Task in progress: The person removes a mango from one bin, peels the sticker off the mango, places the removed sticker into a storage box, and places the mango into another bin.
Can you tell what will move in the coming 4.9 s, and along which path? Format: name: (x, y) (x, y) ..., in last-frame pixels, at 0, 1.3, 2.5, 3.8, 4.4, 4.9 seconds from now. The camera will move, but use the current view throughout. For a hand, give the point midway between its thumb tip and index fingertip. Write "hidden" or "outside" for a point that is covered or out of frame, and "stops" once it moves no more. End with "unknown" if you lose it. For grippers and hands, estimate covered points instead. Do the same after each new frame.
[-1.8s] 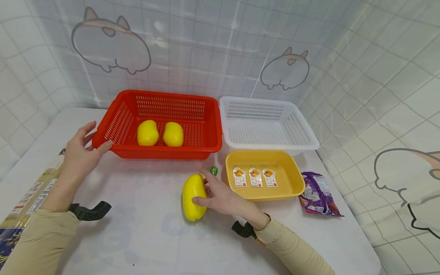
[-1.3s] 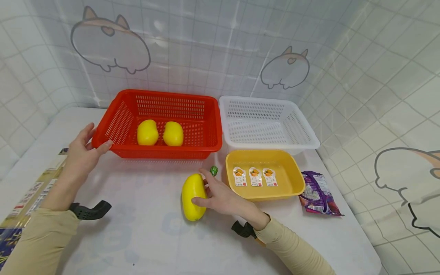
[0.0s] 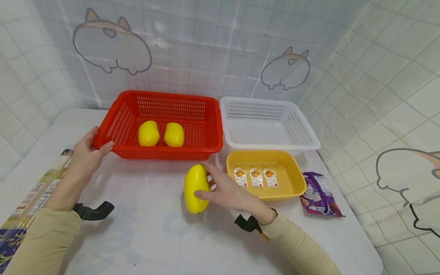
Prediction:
yellow mango: (197, 189) (191, 166) (189, 135) (188, 119) (191, 125) (193, 128)
right hand: (189, 179) (186, 155) (182, 123) (181, 108) (184, 114) (187, 119)

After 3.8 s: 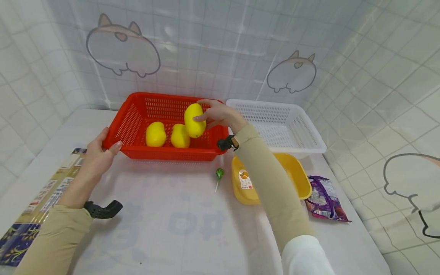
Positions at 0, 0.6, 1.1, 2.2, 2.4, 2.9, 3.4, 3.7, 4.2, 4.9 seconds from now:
yellow mango: (195, 121) (197, 126) (199, 130) (198, 136) stops
right hand: (188, 110) (191, 116) (193, 120) (192, 127) (191, 128) (191, 126) (190, 120) (188, 120) (187, 119) (188, 125)

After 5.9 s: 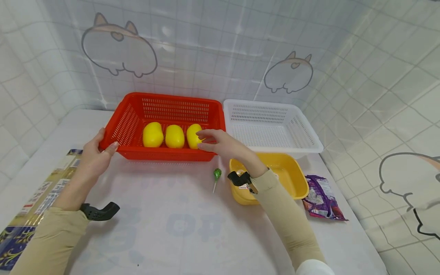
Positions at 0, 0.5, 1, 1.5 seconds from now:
right hand: (190, 142) (196, 145) (215, 151) unknown

